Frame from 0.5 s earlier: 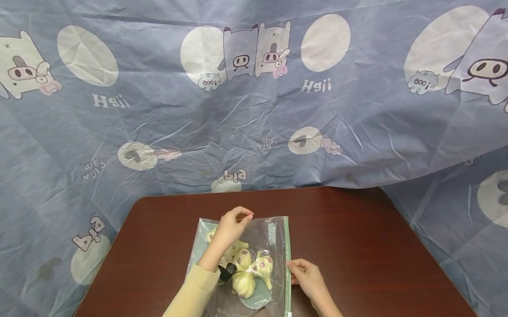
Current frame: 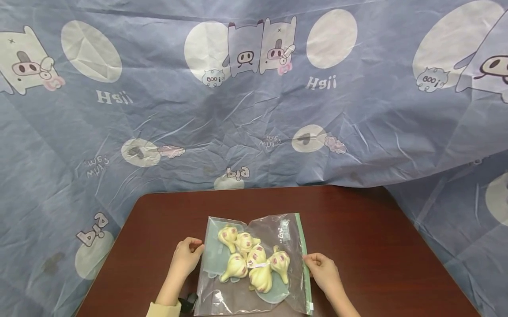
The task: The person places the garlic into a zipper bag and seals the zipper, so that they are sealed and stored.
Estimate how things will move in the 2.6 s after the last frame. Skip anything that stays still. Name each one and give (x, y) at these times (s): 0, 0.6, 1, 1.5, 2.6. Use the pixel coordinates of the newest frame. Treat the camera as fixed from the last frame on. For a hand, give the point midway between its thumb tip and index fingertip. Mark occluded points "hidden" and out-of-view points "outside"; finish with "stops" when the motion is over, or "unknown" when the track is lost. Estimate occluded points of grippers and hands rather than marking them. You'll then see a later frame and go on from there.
clear zipper bag of garlic bulbs: (254, 263) (259, 263) (263, 261) stops
left hand: (208, 246) (212, 265) (214, 262) (215, 262) (208, 234)
right hand: (309, 259) (316, 256) (320, 253) (322, 253) (335, 237)

